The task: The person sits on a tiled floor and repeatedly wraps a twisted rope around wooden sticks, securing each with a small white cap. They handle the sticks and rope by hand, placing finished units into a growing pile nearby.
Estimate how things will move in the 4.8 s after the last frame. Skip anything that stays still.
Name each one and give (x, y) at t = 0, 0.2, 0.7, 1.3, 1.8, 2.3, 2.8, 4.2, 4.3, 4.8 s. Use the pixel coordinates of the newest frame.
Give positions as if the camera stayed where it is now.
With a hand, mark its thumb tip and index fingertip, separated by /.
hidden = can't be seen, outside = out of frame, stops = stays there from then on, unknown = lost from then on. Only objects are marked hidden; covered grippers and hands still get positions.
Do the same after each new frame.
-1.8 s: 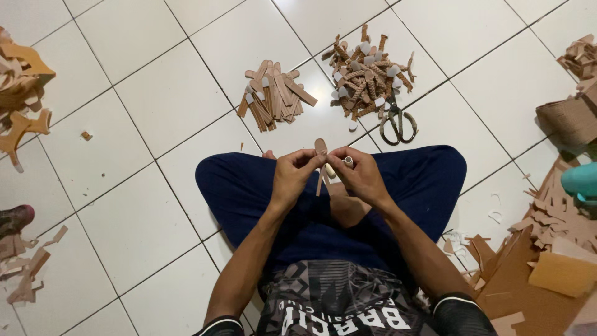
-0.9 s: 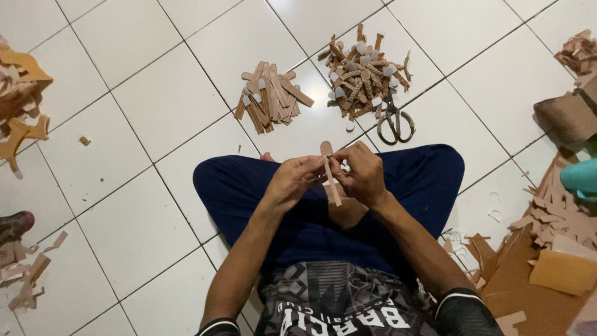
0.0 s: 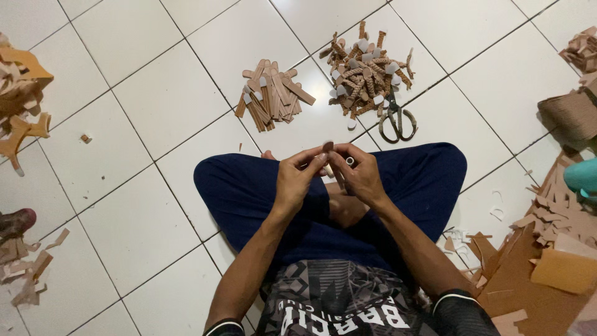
small white tube: (350, 161) (357, 160) (354, 164) (355, 162) (352, 157) (351, 157) (358, 152) (345, 162) (348, 162) (355, 156)
left hand: (324, 156)/(325, 146) (323, 158)/(325, 154) (323, 157)/(326, 155) (326, 161)/(327, 155) (322, 159)/(322, 153) (326, 156)/(327, 150) (319, 161)/(319, 159) (324, 154)/(328, 158) stops
right hand: (331, 155)/(329, 151) (337, 154)/(334, 151) (332, 160)/(330, 153) (333, 158)/(333, 152) (334, 156)/(334, 152) (332, 152)/(330, 150) (340, 152)/(339, 145) (330, 157)/(332, 152) stops

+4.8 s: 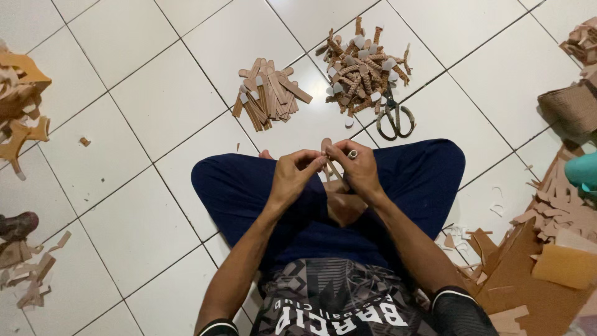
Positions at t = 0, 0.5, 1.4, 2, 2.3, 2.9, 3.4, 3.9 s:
small white tube: (353, 154) (349, 159) (341, 158) (345, 154) stops
left hand: (323, 159)/(325, 156) (319, 158)/(321, 153) (319, 160)/(315, 153) (314, 161)/(313, 154) (314, 155)/(315, 151) (316, 155)/(317, 150) (322, 154)/(326, 154) (322, 157)/(324, 151)

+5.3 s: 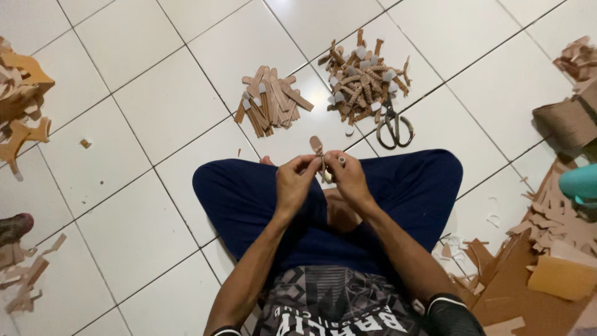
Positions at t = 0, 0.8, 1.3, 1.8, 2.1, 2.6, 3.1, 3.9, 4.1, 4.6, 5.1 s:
right hand: (326, 154)/(320, 161) (320, 159)/(318, 154) (322, 158)/(320, 155) (323, 166)/(328, 159) (326, 158)/(326, 157) (327, 162)/(324, 158) (326, 162)/(325, 157) (326, 160)/(322, 159) (325, 155)/(322, 156) (326, 160)/(326, 154) (328, 159)/(325, 157)

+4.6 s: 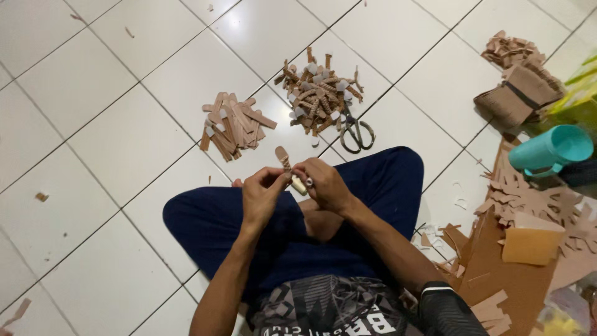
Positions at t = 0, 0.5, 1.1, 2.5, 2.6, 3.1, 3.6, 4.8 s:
small white tube: (309, 182) (318, 171) (320, 176) (314, 173) (316, 174) stops

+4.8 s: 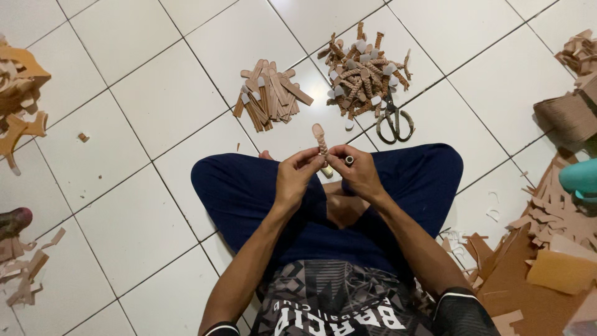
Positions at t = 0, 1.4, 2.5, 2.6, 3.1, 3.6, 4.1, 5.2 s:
tan strap with rounded end and braidable strands: (321, 143) (316, 143) (320, 145) (320, 144) (319, 145) (316, 145) (312, 144) (315, 161)

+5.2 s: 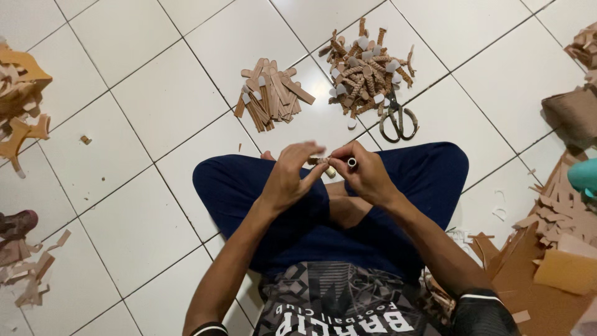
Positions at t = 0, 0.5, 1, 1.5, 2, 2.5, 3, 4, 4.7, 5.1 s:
tan strap with rounded end and braidable strands: (317, 161) (317, 166) (314, 156) (307, 154) (301, 150) (314, 157) (327, 162) hidden (327, 144) (344, 127)
small white tube: (352, 162) (362, 160) (363, 159) (345, 171) (358, 181) (363, 185) (355, 174) (340, 166) (337, 155) hidden
left hand: (327, 167)/(322, 150) (324, 166)/(325, 166) (320, 154)/(320, 151) (312, 148)/(316, 145) (302, 140)/(308, 134) (322, 157)/(321, 153) (327, 166)/(326, 159) (342, 198)/(351, 184) (334, 139)/(317, 109) (345, 137)/(345, 103)
right hand: (333, 163)/(337, 156) (337, 159)/(350, 157) (342, 158)/(342, 148) (327, 166)/(327, 163) (337, 172)/(338, 170) (341, 173)/(340, 167) (337, 167)/(335, 162) (323, 174)/(341, 173) (339, 159)/(335, 148) (354, 131)/(357, 125)

